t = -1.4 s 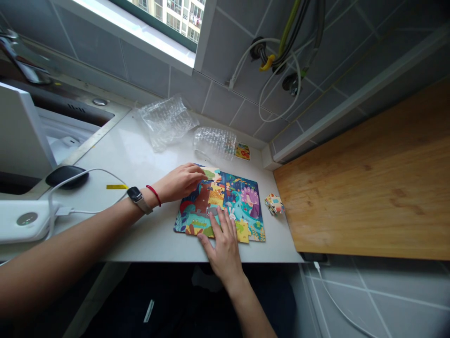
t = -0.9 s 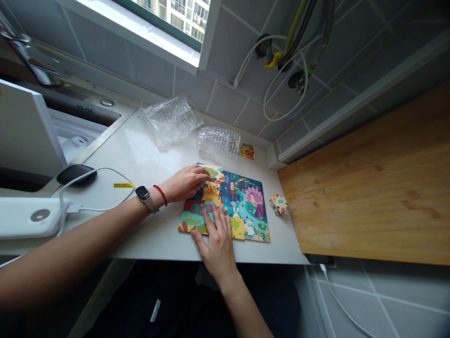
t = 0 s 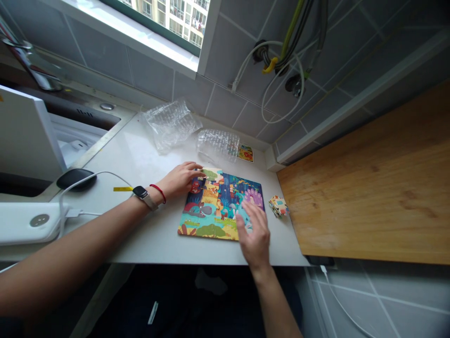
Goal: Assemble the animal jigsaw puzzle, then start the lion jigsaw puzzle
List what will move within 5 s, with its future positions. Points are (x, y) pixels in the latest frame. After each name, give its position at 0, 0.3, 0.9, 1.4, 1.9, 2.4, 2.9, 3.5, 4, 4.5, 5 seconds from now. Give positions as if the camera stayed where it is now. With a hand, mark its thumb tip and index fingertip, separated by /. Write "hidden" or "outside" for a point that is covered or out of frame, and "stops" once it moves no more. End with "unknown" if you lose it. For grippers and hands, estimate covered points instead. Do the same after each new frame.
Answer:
cream and red puzzle piece with cloud: (278, 203) (278, 203) (281, 203) (295, 204) (284, 203) (285, 204) (253, 211) stops
yellow patterned puzzle piece: hidden hidden hidden (278, 203) (278, 203) (278, 203) (277, 203) (278, 205) (267, 207) (231, 208) (228, 218)
left hand: (190, 179)/(205, 177) (193, 182)/(206, 180) (197, 181)/(210, 183) (202, 183)/(210, 184) (204, 182)/(210, 183) (204, 182)/(210, 183) (205, 182)/(210, 184) (206, 183)/(211, 184) (206, 184)/(211, 185) (207, 184)/(212, 187) (207, 187)/(212, 189)
right hand: (238, 216)/(239, 202) (278, 207)/(283, 199) (279, 209)/(281, 205) (290, 208)/(294, 204) (283, 209)/(284, 203) (283, 209)/(285, 203) (269, 215)/(273, 206) (281, 213)/(283, 208) (269, 214)/(272, 218) (235, 213)/(237, 219) (235, 220)/(237, 233)

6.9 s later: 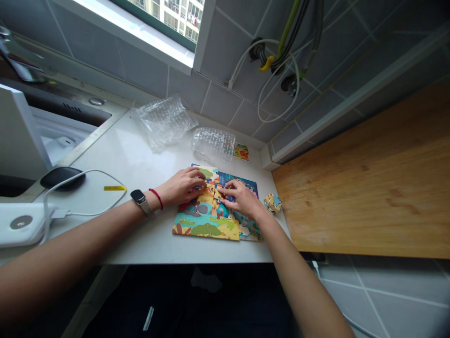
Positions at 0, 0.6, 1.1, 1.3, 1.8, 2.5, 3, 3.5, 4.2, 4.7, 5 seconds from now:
left hand: (204, 191)/(206, 188) (204, 192)/(208, 191) (200, 186)/(208, 186) (196, 185)/(209, 187) (200, 179)/(203, 175) (203, 179)/(200, 168) (202, 178)/(201, 172) (200, 176)/(202, 174) (196, 176)/(204, 175) (194, 174)/(201, 173) (193, 174)/(201, 173)
right hand: (222, 200)/(217, 191) (222, 198)/(214, 196) (226, 229)/(224, 211) (230, 241)/(228, 226) (233, 238)/(230, 228) (249, 238)/(243, 230) (248, 238)/(241, 231) (232, 194)/(226, 188) (215, 177)/(212, 171) stops

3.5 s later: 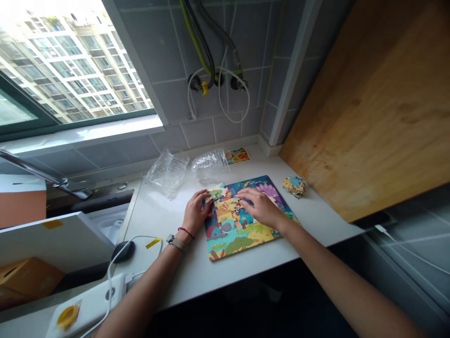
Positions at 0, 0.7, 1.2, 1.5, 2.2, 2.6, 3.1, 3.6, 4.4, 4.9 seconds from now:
left hand: (211, 200)/(212, 197) (208, 201)/(214, 196) (206, 200)/(212, 196) (205, 200)/(212, 195) (205, 202)/(212, 198) (208, 202)/(212, 198) (207, 202)/(212, 198) (208, 201)/(210, 190) (207, 201)/(213, 196) (191, 206)/(201, 193)
right hand: (242, 201)/(234, 198) (225, 192)/(219, 189) (224, 193)/(219, 191) (223, 193)/(219, 192) (221, 197)/(220, 196) (220, 200)/(218, 195) (219, 199)/(217, 198) (219, 199)/(215, 193) (223, 195)/(219, 187) (224, 194)/(220, 187)

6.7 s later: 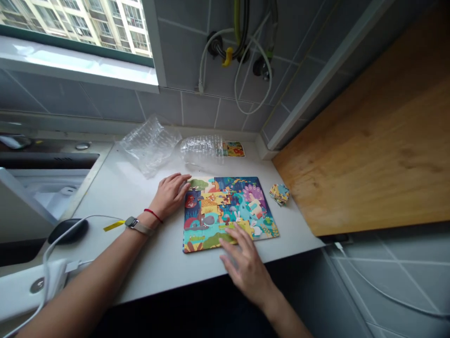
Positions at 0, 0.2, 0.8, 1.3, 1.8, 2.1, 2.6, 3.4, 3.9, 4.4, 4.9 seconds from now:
cream and red puzzle piece with cloud: (256, 208) (256, 208) (256, 205) (246, 190) (217, 184) stops
blue and yellow puzzle piece: (280, 191) (280, 191) (280, 191) (280, 191) (280, 191) (280, 191) (280, 191) (280, 190) (284, 191) (236, 191) (235, 193)
left hand: (189, 184)/(191, 178) (192, 189)/(193, 179) (192, 189)/(192, 177) (192, 191)/(198, 188) (193, 192)/(198, 192) (192, 192)/(198, 192) (191, 189)/(196, 190) (193, 190)/(195, 186) (194, 190)/(195, 187) (195, 191)/(196, 183) (192, 189)/(194, 179)
right hand: (227, 251)/(219, 238) (216, 270)/(203, 253) (256, 211)/(257, 200) (243, 192)/(245, 187) (219, 179)/(221, 175) (221, 180)/(223, 176) (235, 172)/(237, 175) (278, 198)/(277, 183) (279, 198)/(276, 185) (238, 203)/(235, 196) (237, 202)/(232, 197)

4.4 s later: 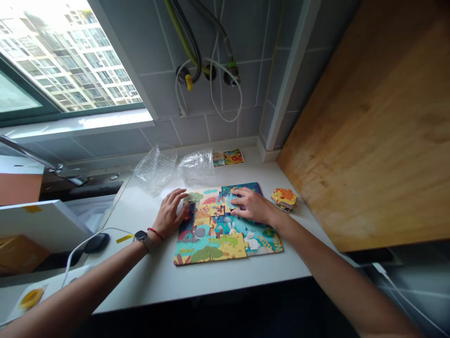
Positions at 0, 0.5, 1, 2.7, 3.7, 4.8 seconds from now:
orange lion puzzle piece with leaf pattern: (284, 196) (284, 196) (284, 196) (278, 178) (219, 193) (210, 190)
orange and yellow lion puzzle piece: hidden hidden hidden hidden (242, 190) (243, 201)
left hand: (186, 204)/(189, 196) (185, 203)/(188, 193) (184, 203)/(188, 194) (276, 188)/(283, 172) (219, 198)/(223, 181) (211, 196)/(211, 188)

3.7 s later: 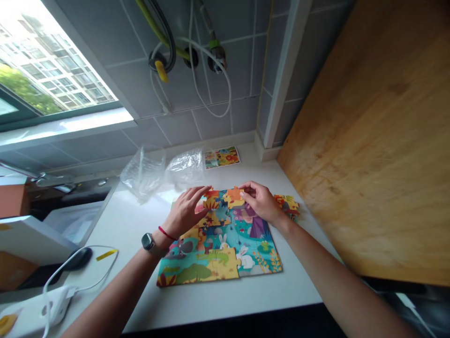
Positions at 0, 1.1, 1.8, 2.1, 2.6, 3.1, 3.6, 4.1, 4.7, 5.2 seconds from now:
orange lion puzzle piece with leaf pattern: (210, 200) (200, 197) (183, 207) (187, 215) (191, 218) (194, 222) (201, 242) (243, 207) stops
orange and yellow lion puzzle piece: (234, 197) (237, 210) (234, 215) (242, 228) (253, 235) stops
left hand: (209, 206)/(212, 187) (199, 205)/(198, 195) (179, 222)/(176, 207) (182, 226)/(182, 213) (186, 226)/(184, 208) (189, 234)/(183, 209) (194, 259)/(195, 227) (189, 228)/(193, 221) stops
right hand: (239, 193)/(238, 190) (231, 201)/(239, 202) (228, 210)/(237, 209) (235, 221)/(244, 220) (247, 229)/(250, 225) (207, 243)/(206, 223) (203, 256)/(193, 237) (241, 219)/(234, 207) (245, 222)/(241, 210) (271, 220)/(268, 205)

